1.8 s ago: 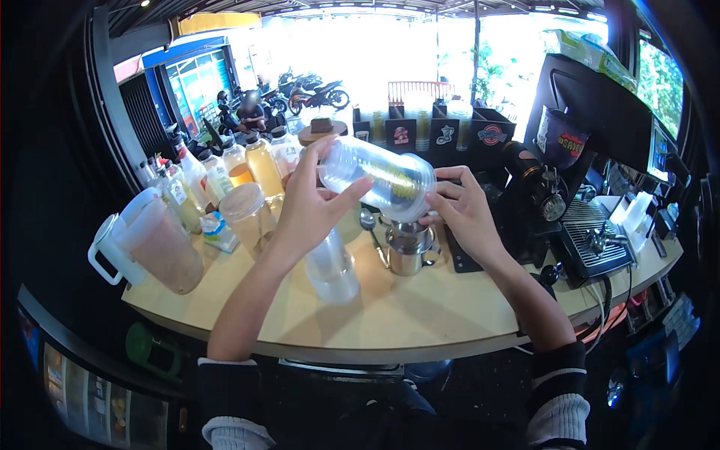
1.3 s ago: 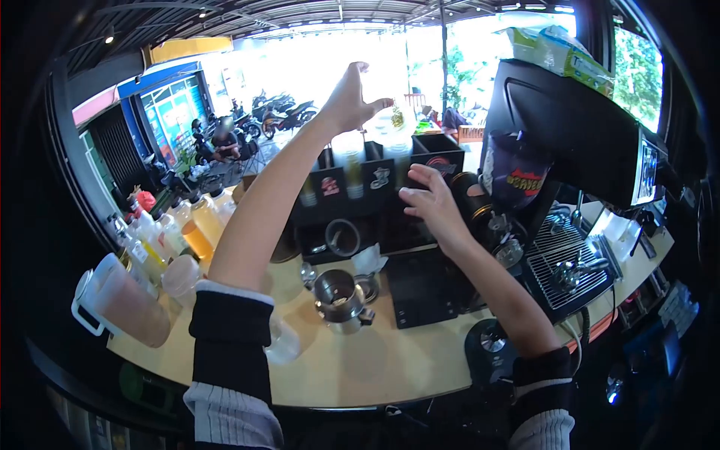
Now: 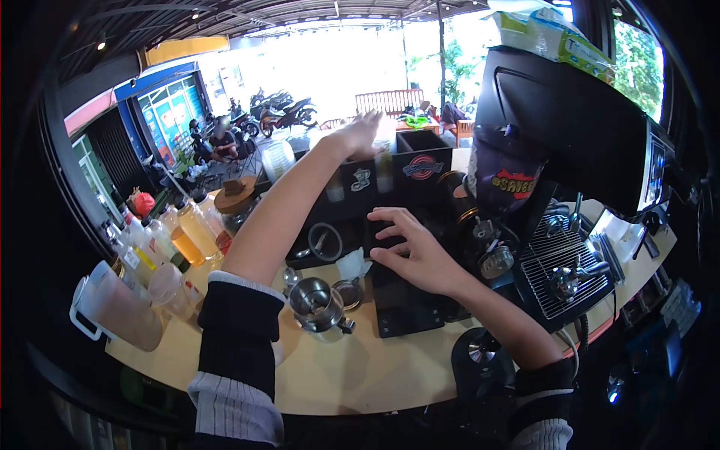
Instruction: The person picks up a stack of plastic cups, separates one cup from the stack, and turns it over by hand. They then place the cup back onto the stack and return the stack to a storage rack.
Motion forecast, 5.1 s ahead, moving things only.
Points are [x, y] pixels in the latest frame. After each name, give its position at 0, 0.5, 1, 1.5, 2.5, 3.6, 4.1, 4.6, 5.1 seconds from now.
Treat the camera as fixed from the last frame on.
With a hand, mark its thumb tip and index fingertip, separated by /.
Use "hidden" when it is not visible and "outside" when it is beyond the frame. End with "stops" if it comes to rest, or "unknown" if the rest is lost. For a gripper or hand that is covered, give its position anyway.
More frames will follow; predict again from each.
stack of clear plastic cups with yellow logo: hidden hidden [233, 326] [238, 326] [219, 284] [257, 310] [311, 306] [310, 296] [305, 262]
stack of clear plastic cups with yellow logo: [257, 343] [257, 343] [257, 343] [255, 354] [240, 332] [233, 336] stops
left hand: [382, 150]/[379, 111] [250, 237]/[253, 206] [238, 367]/[208, 325] [255, 376]/[238, 331] [250, 364]/[221, 326] [229, 312]/[229, 280] [281, 297]/[282, 281] [291, 302]/[275, 276] [291, 270]/[262, 240]
right hand: [373, 255]/[372, 216] [236, 317]/[227, 275] [246, 373]/[249, 316] [240, 370]/[244, 321] [214, 335]/[229, 286] [341, 317]/[319, 303] [371, 322]/[356, 302] [368, 306]/[358, 297] [361, 278]/[353, 269]

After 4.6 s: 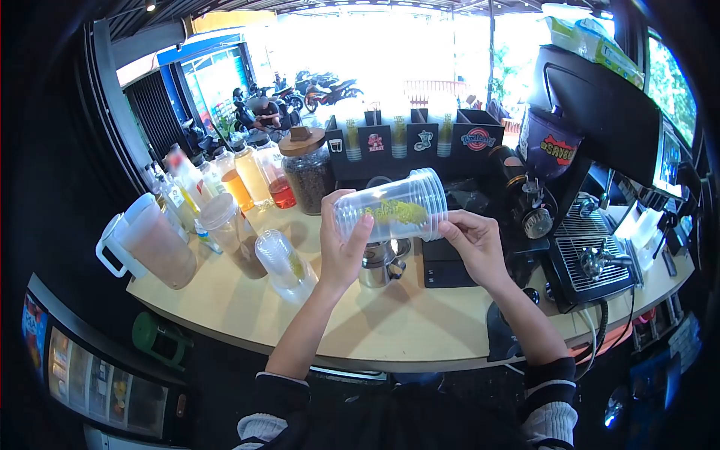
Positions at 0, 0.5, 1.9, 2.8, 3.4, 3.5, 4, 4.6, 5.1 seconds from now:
stack of clear plastic cups with yellow logo: [391, 208] [390, 181] [348, 110] stops
stack of clear plastic cups with yellow logo: hidden hidden hidden hidden [284, 255] [286, 254] [287, 255] [283, 249] [263, 216]
stack of clear plastic cups with yellow logo: [286, 267] [286, 267] [286, 267] [286, 267] [277, 283] [278, 284] [282, 285] [282, 285] [288, 273]
left hand: [369, 216]/[353, 195] [374, 187]/[343, 165] [353, 114]/[346, 89] [251, 217]/[249, 205] [291, 304]/[275, 257] [290, 304]/[274, 257] [289, 304]/[274, 257] [288, 305]/[274, 257] [266, 290]/[236, 248]
right hand: [440, 225]/[429, 219] [434, 203]/[426, 196] [387, 200]/[381, 183] [278, 284]/[295, 233] [281, 297]/[295, 253] [282, 297]/[298, 254] [279, 297]/[297, 256] [276, 292]/[295, 251] [268, 258]/[279, 206]

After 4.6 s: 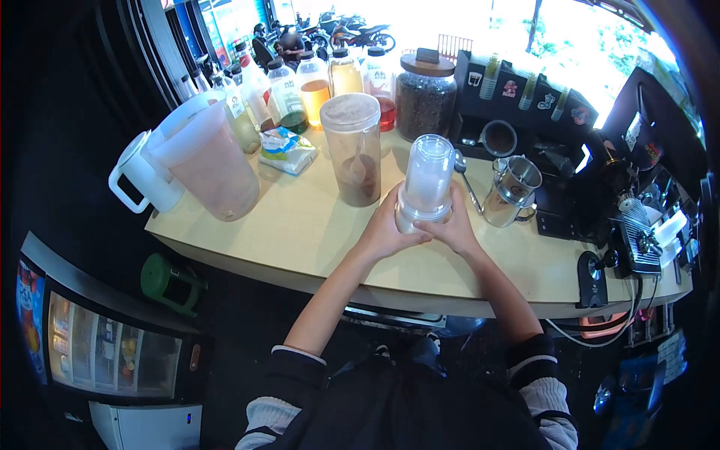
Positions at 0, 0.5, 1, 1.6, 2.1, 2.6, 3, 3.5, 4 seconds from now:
stack of clear plastic cups with yellow logo: [429, 173] [475, 128] [468, 156] [531, 141] [553, 126] [564, 123] [571, 122] [565, 65] [539, 49]
left hand: [428, 239]/[408, 181] [421, 219]/[381, 163] [435, 167]/[413, 135] [494, 139]/[476, 123] [524, 126]/[498, 108] [531, 113]/[515, 110] [546, 116]/[525, 105] [559, 58]/[527, 27] [546, 45]/[526, 18]
right hand: [417, 223]/[438, 178] [462, 179]/[499, 123] [512, 193]/[525, 143] [569, 154]/[553, 153] [580, 144]/[568, 141] [588, 144]/[579, 142] [591, 142]/[583, 140] [581, 108]/[573, 99] [578, 117]/[574, 105]

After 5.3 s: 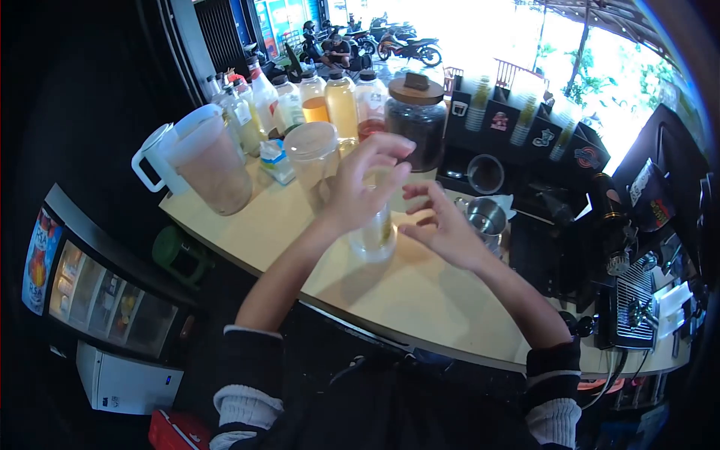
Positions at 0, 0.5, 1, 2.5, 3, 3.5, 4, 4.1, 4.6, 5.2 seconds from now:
stack of clear plastic cups with yellow logo: hidden [377, 218] [382, 221] [359, 207] [368, 190] [436, 187] [509, 202] [517, 206] [533, 210] [532, 215]
stack of clear plastic cups with yellow logo: [372, 231] [372, 231] [366, 250] [367, 237] stops
left hand: [408, 173]/[408, 147] [361, 269]/[347, 212] [365, 268]/[356, 212] [310, 222]/[308, 175] [320, 204]/[330, 182] [396, 198]/[400, 175] [484, 206]/[481, 183] [492, 209]/[489, 187] [512, 215]/[504, 189] [513, 217]/[505, 194]
right hand: [403, 233]/[410, 189] [360, 262]/[384, 205] [357, 262]/[382, 220] [376, 253]/[386, 187] [406, 226]/[404, 215] [483, 218]/[474, 207] [560, 234]/[553, 222] [567, 239]/[560, 227] [579, 238]/[575, 231] [578, 242]/[572, 236]

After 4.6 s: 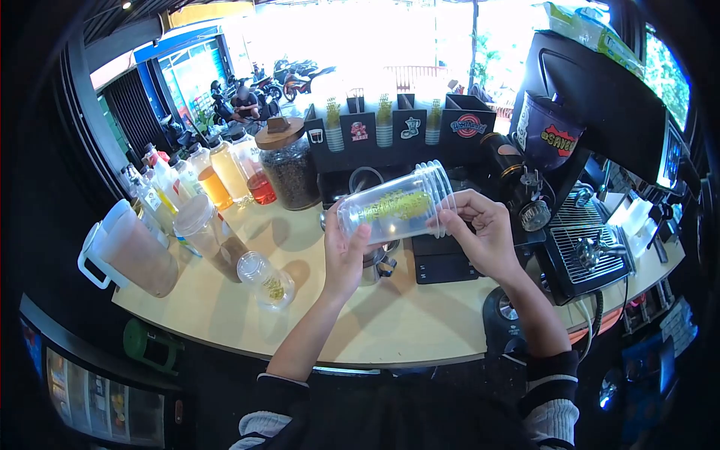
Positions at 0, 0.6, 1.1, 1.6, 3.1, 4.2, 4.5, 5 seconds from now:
stack of clear plastic cups with yellow logo: [396, 206] [400, 210] [395, 203] [396, 205] [431, 83] [431, 90] stops
stack of clear plastic cups with yellow logo: [267, 281] [267, 281] [267, 281] [267, 281] [267, 281] [267, 281] [267, 280] [249, 256]
left hand: [359, 222]/[354, 199] [363, 224]/[360, 203] [370, 222]/[354, 199] [371, 221]/[356, 197] [442, 93]/[426, 63] [272, 208]/[268, 190] [261, 284]/[230, 251] [242, 255]/[236, 240]
right hand: [442, 215]/[437, 209] [446, 220]/[439, 215] [442, 216]/[434, 195] [445, 214]/[430, 212] [439, 206]/[435, 171] [286, 298]/[277, 261] [289, 303]/[286, 268] [281, 254]/[283, 242]

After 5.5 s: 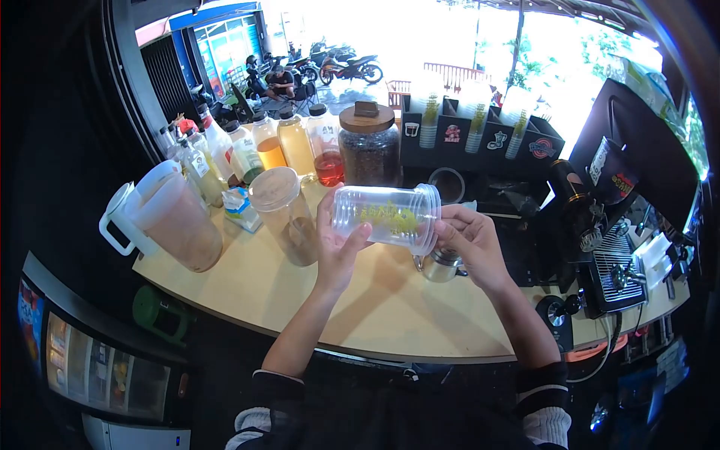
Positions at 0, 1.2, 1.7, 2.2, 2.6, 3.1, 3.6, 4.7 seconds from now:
stack of clear plastic cups with yellow logo: [386, 217] [417, 228] [414, 227] [408, 194] [442, 95] [431, 78] [431, 90] [420, 81]
left hand: [365, 223]/[338, 188] [393, 247]/[364, 203] [403, 239]/[377, 207] [397, 199]/[372, 171] [449, 102]/[393, 65] [441, 79]/[422, 45] [438, 100]/[428, 67] [356, 346]/[363, 331]
right hand: [437, 224]/[426, 217] [460, 223]/[459, 206] [453, 227]/[450, 213] [452, 229]/[454, 212] [507, 190]/[508, 170] [482, 170]/[480, 149] [465, 177]/[462, 158] [383, 342]/[389, 339]

